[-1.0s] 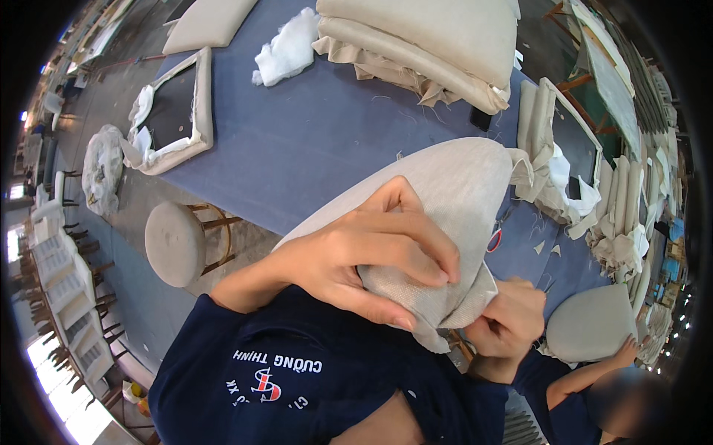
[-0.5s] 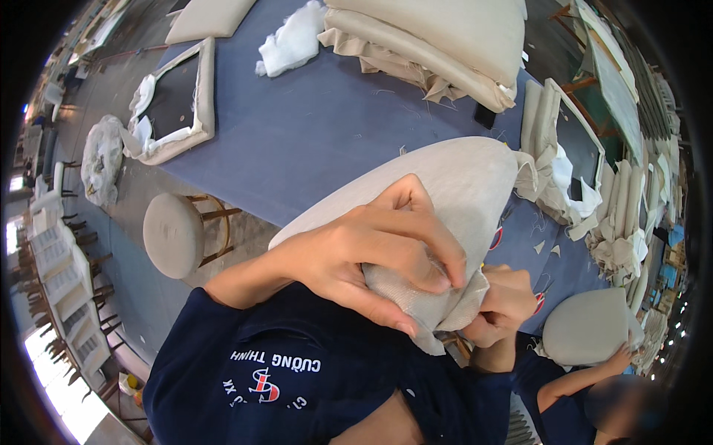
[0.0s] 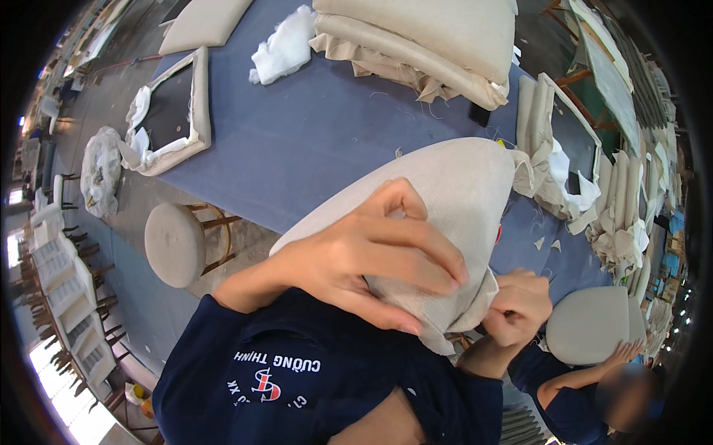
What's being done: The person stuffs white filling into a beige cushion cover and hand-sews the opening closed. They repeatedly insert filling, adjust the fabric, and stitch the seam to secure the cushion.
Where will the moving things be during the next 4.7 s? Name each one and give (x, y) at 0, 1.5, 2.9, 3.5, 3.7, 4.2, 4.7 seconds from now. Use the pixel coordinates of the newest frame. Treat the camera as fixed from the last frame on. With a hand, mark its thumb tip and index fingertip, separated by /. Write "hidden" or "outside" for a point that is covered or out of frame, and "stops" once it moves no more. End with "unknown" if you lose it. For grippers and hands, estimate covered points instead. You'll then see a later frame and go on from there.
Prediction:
beige upholstered cushion with loose cover: (440, 206) (403, 269) (369, 185) (361, 169) (358, 175) (343, 184) (333, 190)
small tuft of white filling: hidden (460, 163) (434, 32) (393, 170) (348, 174) (362, 132) (369, 148)
thin metal stuffing tool: hidden (506, 147) (441, 12) (452, 137) (367, 163) (376, 94) (360, 107)
left hand: (409, 338)/(439, 292) (458, 171)/(461, 131) (320, 122)/(330, 64) (323, 156)/(330, 72) (319, 151)/(314, 67) (293, 121)/(294, 117) (299, 142)/(304, 135)
right hand: (476, 305)/(481, 298) (470, 168)/(492, 143) (429, 24)/(435, 19) (394, 158)/(408, 143) (373, 161)/(391, 155) (343, 144)/(379, 117) (344, 143)/(368, 146)

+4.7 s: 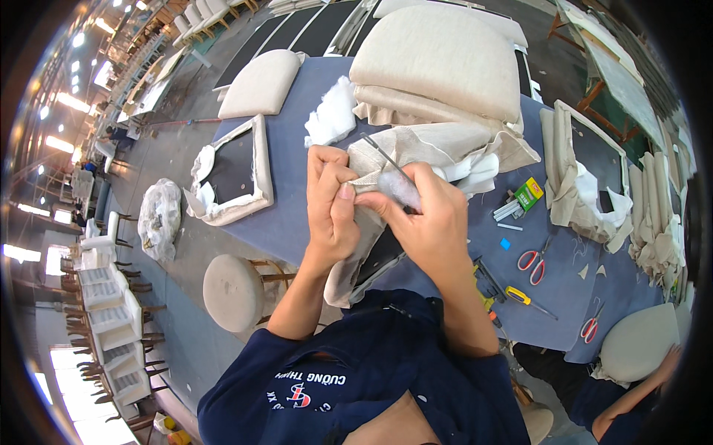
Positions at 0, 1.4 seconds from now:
beige upholstered cushion with loose cover: (377, 222) (387, 204)
small tuft of white filling: (399, 188) (329, 172)
thin metal stuffing tool: (389, 159) (439, 196)
left hand: (349, 187)/(353, 182) (310, 161)/(324, 151)
right hand: (380, 186)/(398, 187) (406, 199)/(399, 176)

